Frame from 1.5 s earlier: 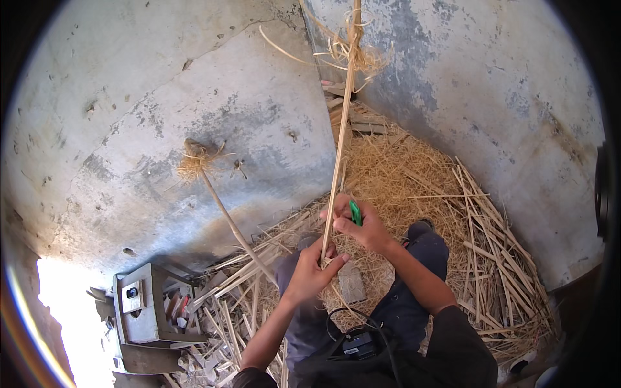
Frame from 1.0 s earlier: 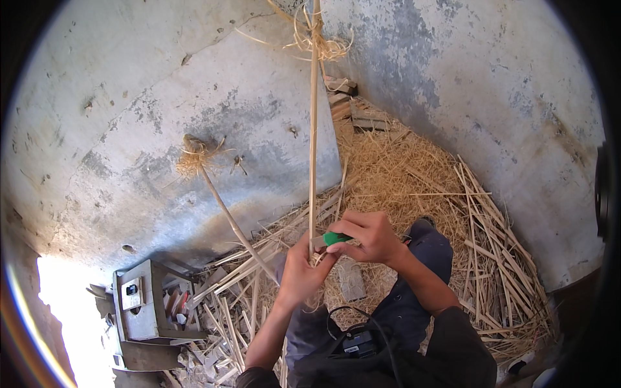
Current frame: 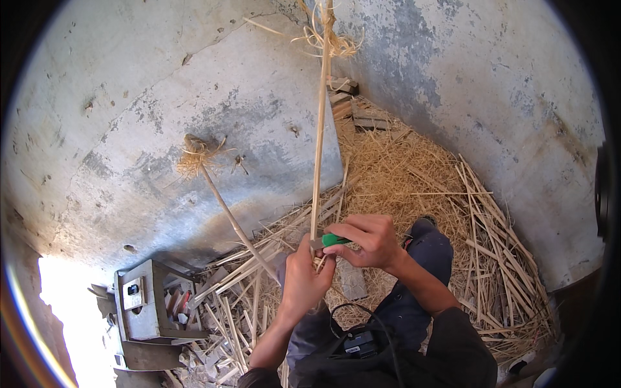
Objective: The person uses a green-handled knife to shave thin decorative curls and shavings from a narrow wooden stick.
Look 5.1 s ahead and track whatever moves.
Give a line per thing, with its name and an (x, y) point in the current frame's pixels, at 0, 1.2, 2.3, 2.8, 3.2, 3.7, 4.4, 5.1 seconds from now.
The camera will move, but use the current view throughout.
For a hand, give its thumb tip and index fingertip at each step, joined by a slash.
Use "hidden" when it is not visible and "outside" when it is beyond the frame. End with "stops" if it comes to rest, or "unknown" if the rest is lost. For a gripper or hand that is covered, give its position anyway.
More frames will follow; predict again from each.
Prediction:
narrow wooden stick with curled shavings: (320, 121) (345, 132) (342, 150) (351, 150) (371, 144) (365, 130) (335, 108) (333, 111)
green-handled knife: (332, 241) (355, 215) (371, 134) (370, 173) (392, 173) (399, 168) (383, 156) (349, 189)
left hand: (333, 255)/(324, 244) (336, 281)/(325, 276) (331, 303)/(323, 298) (345, 295)/(329, 291) (346, 279)/(332, 246) (355, 230)/(354, 226) (345, 222)/(343, 216) (329, 210)/(341, 228)
right hand: (326, 252)/(331, 230) (343, 224)/(348, 205) (359, 132)/(365, 126) (352, 166)/(342, 162) (362, 176)/(352, 165) (370, 168)/(366, 167) (361, 155)/(358, 152) (339, 200)/(348, 185)

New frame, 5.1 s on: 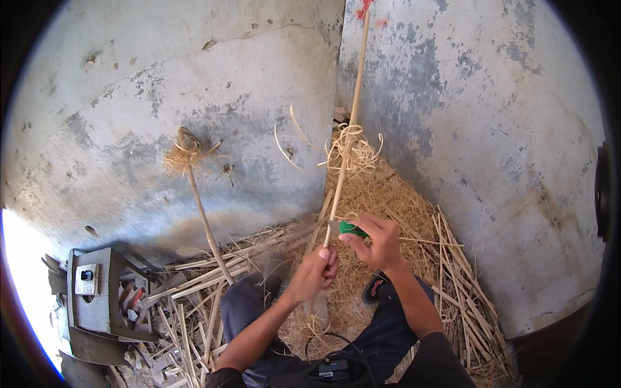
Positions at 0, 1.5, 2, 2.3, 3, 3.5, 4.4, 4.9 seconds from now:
narrow wooden stick with curled shavings: (348, 147) (349, 158) (348, 160) (348, 159) (344, 159) (344, 161) (361, 174) (382, 176)
green-handled knife: (349, 229) (371, 214) (347, 233) (346, 231) (344, 223) (347, 215) (373, 194) (395, 194)
left hand: (323, 246)/(330, 264) (326, 252)/(330, 268) (324, 249)/(327, 268) (323, 249)/(327, 269) (320, 245)/(324, 268) (319, 244)/(323, 268) (331, 253)/(334, 274) (340, 257)/(344, 271)
right hand: (338, 239)/(348, 225) (357, 217)/(362, 210) (338, 242)/(344, 226) (335, 239)/(342, 224) (333, 228)/(340, 216) (333, 221)/(342, 208) (360, 191)/(368, 191) (380, 191)/(380, 188)

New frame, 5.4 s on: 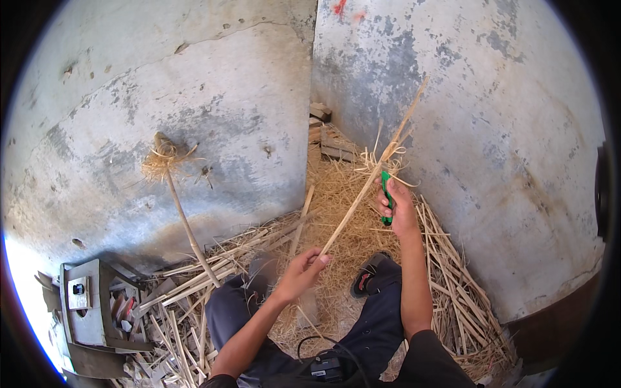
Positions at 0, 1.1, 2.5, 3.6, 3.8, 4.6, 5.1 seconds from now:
narrow wooden stick with curled shavings: (377, 170) (376, 164) (345, 132) (387, 161) (357, 146) (328, 137) (344, 142)
green-handled knife: (386, 194) (382, 195) (332, 226) (377, 183) (368, 202) (336, 219) (339, 217)
left hand: (327, 258)/(332, 258) (326, 266)/(319, 260) (309, 250)/(306, 254) (329, 269)/(325, 274) (319, 261)/(320, 269) (311, 250)/(315, 241) (310, 254)/(312, 247)
right hand: (389, 178)/(375, 182) (357, 191)/(355, 182) (322, 233)/(330, 221) (371, 180)/(366, 181) (362, 192)/(348, 188) (323, 226)/(326, 209) (328, 223)/(333, 207)

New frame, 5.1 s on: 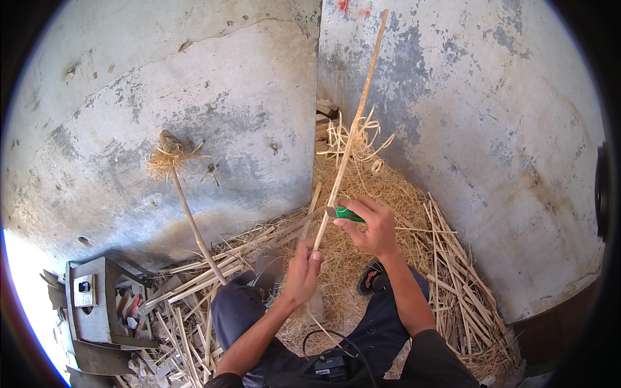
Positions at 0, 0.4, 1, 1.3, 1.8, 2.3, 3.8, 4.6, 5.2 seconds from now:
narrow wooden stick with curled shavings: (351, 139) (353, 142) (364, 159) (362, 160) (334, 152) (333, 146) (327, 151) (348, 167) (329, 160)
green-handled knife: (346, 214) (349, 208) (378, 184) (376, 182) (348, 210) (334, 226) (333, 212) (364, 186) (387, 192)
left hand: (317, 252)/(318, 245) (317, 252)/(315, 245) (323, 259)/(320, 251) (324, 258)/(321, 252) (312, 245)/(321, 249) (311, 245)/(316, 250) (310, 246)/(309, 248) (320, 255)/(319, 258) (309, 243)/(314, 245)
right hand: (335, 221)/(340, 204) (338, 214)/(346, 198) (362, 182)/(369, 175) (361, 179)/(367, 176) (337, 214)/(345, 203) (325, 233)/(333, 220) (323, 217)/(332, 208) (351, 184)/(360, 184) (383, 175)/(371, 185)

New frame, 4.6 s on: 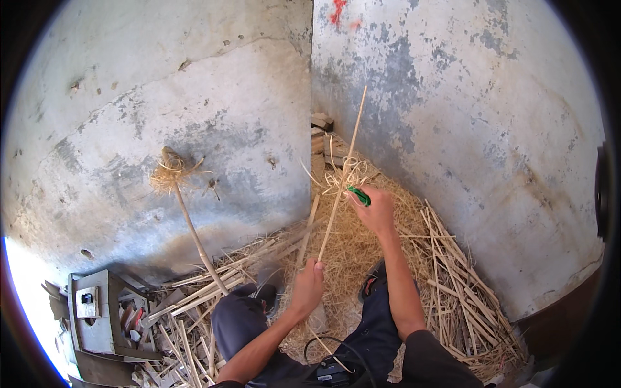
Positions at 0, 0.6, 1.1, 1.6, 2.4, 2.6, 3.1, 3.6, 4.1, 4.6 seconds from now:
narrow wooden stick with curled shavings: (343, 178) (325, 173) (314, 169) (353, 162) (362, 157) (348, 146) (345, 143) (350, 141) (365, 153) (372, 165)
green-handled knife: (359, 196) (381, 200) (342, 223) (363, 202) (362, 201) (345, 223) (331, 237) (330, 233) (357, 206) (381, 190)
left hand: (320, 264)/(319, 267) (309, 252)/(314, 255) (307, 247)/(325, 249) (333, 267)/(335, 258) (325, 262)/(329, 265) (317, 257)/(321, 258) (314, 257)/(314, 260) (310, 256)/(307, 261) (315, 262)/(310, 264) (316, 267)/(311, 270)
right hand: (346, 195)/(355, 194) (376, 185)/(366, 195) (328, 228)/(323, 223) (341, 203)/(339, 200) (352, 205)/(348, 202) (339, 224)/(342, 217) (324, 246)/(331, 234) (323, 241)/(333, 229) (345, 210)/(353, 202) (370, 187)/(377, 182)

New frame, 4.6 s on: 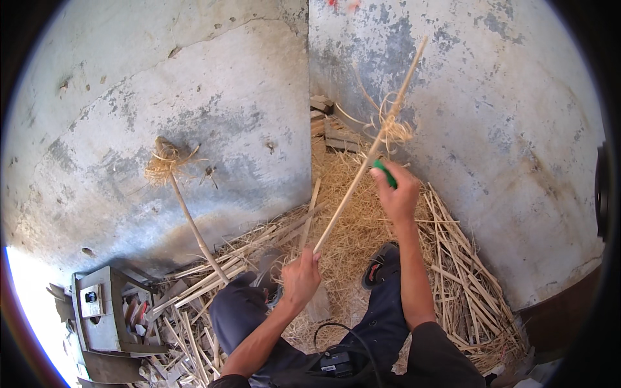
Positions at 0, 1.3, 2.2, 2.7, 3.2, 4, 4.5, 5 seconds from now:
narrow wooden stick with curled shavings: (375, 147) (343, 138) (335, 140) (341, 150) (355, 159) (382, 159) (341, 134) (321, 123)
green-handled knife: (384, 174) (341, 212) (330, 212) (342, 200) (369, 182) (392, 176) (369, 190) (321, 231)
left hand: (317, 255)/(312, 259) (321, 248)/(320, 235) (308, 243)/(314, 239) (311, 246)/(315, 246) (319, 250)/(321, 251) (330, 257)/(332, 259) (313, 246)/(321, 247) (302, 240)/(311, 240)
right hand: (372, 171)/(380, 165) (322, 213)/(327, 210) (321, 220)/(330, 207) (331, 204)/(339, 193) (353, 179)/(363, 173) (380, 169)/(383, 170) (360, 187)/(362, 182) (315, 239)/(321, 226)

